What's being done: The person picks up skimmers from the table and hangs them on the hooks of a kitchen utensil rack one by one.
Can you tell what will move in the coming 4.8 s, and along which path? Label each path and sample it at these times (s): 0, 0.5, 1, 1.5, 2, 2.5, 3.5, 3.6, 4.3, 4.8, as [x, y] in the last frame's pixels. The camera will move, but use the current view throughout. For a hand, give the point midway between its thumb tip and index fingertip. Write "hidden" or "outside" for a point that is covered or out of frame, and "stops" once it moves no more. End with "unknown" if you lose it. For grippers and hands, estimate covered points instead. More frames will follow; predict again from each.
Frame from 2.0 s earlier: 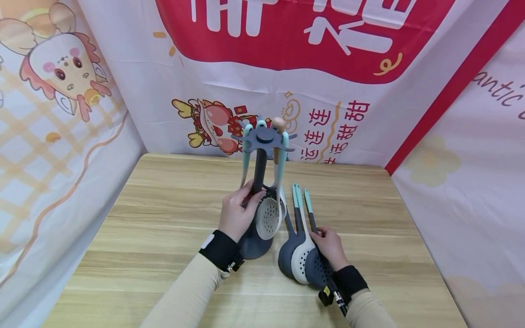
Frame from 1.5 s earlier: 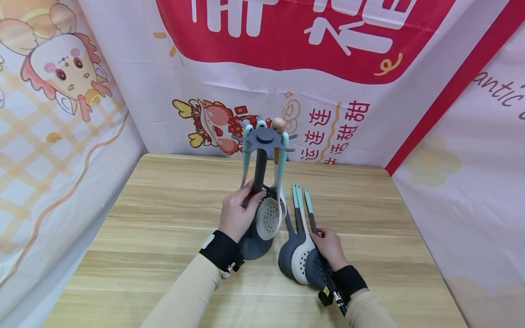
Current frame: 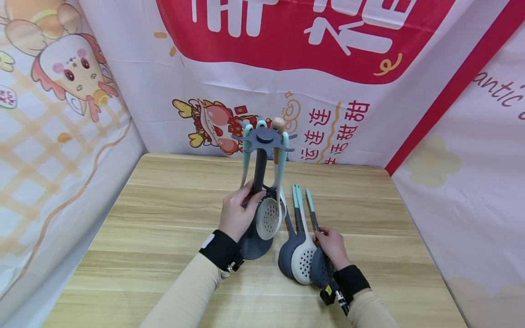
dark gray skimmer with mint handle: [318, 239] [321, 237] [321, 236] [322, 235] [321, 233] [320, 230] [317, 225] [317, 225] [316, 221] [315, 218]
right hand: [312, 231] [315, 228] [315, 228] [316, 228] [315, 226] [314, 224] [312, 220] [312, 220] [311, 219] [308, 216]

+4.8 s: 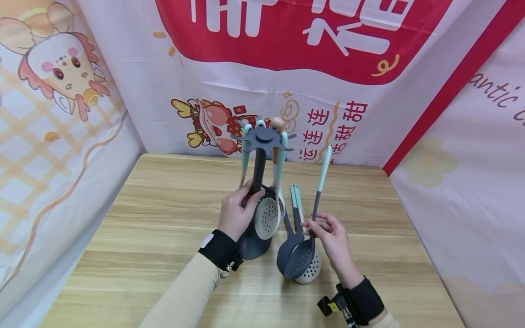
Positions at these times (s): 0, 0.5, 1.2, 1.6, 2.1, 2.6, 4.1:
dark gray skimmer with mint handle: [314, 218] [313, 216] [314, 214] [313, 213] [307, 215] [301, 218] [296, 219]
right hand: [307, 216] [306, 216] [306, 216] [303, 218] [296, 223] [290, 232] [288, 237]

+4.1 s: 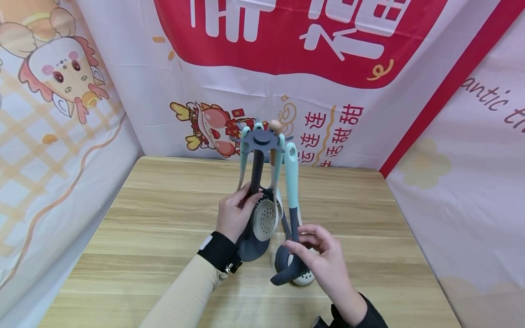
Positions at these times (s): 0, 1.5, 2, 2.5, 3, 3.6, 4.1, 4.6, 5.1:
dark gray skimmer with mint handle: [294, 220] [293, 220] [292, 220] [290, 222] [287, 220] [284, 216] [281, 213] [280, 210] [279, 207]
right hand: [286, 237] [286, 235] [285, 236] [283, 237] [281, 235] [278, 231] [274, 227] [272, 223] [271, 219]

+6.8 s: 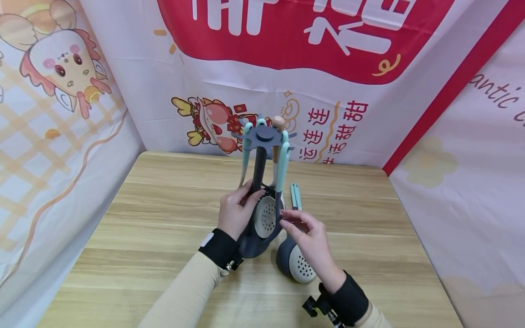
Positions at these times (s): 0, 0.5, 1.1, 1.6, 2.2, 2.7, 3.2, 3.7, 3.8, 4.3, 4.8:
white skimmer with mint handle: [299, 255] [299, 255] [299, 255] [304, 233] [305, 233] [305, 234] [310, 238] [309, 237] [310, 237] [316, 232] [317, 229]
right hand: [278, 216] [293, 215] [302, 222] [303, 226] [302, 229] [299, 229] [298, 231] [300, 229] [301, 229] [307, 226] [306, 223]

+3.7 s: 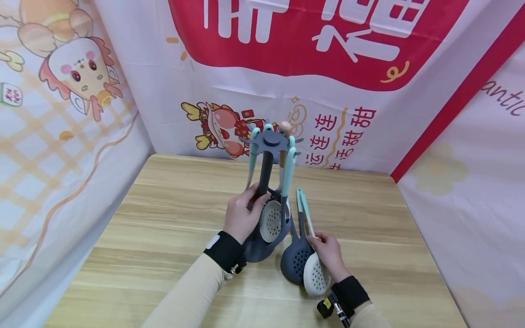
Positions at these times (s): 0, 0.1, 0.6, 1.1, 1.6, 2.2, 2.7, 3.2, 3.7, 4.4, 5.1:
white skimmer with mint handle: [314, 241] [316, 241] [321, 237] [322, 234] [322, 234] [328, 232] [331, 230] [334, 230] [337, 230] [354, 237] hidden
right hand: [306, 234] [307, 234] [313, 232] [312, 228] stops

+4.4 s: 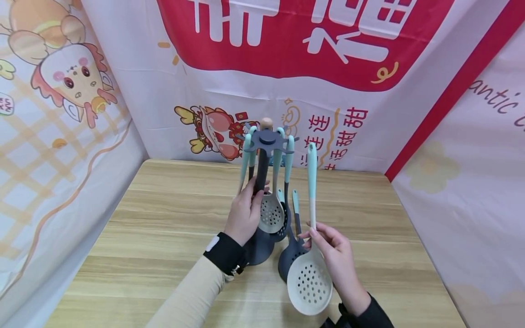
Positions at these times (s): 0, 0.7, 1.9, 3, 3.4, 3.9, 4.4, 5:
white skimmer with mint handle: [313, 228] [313, 227] [309, 221] [308, 217] [307, 217] [305, 215] stops

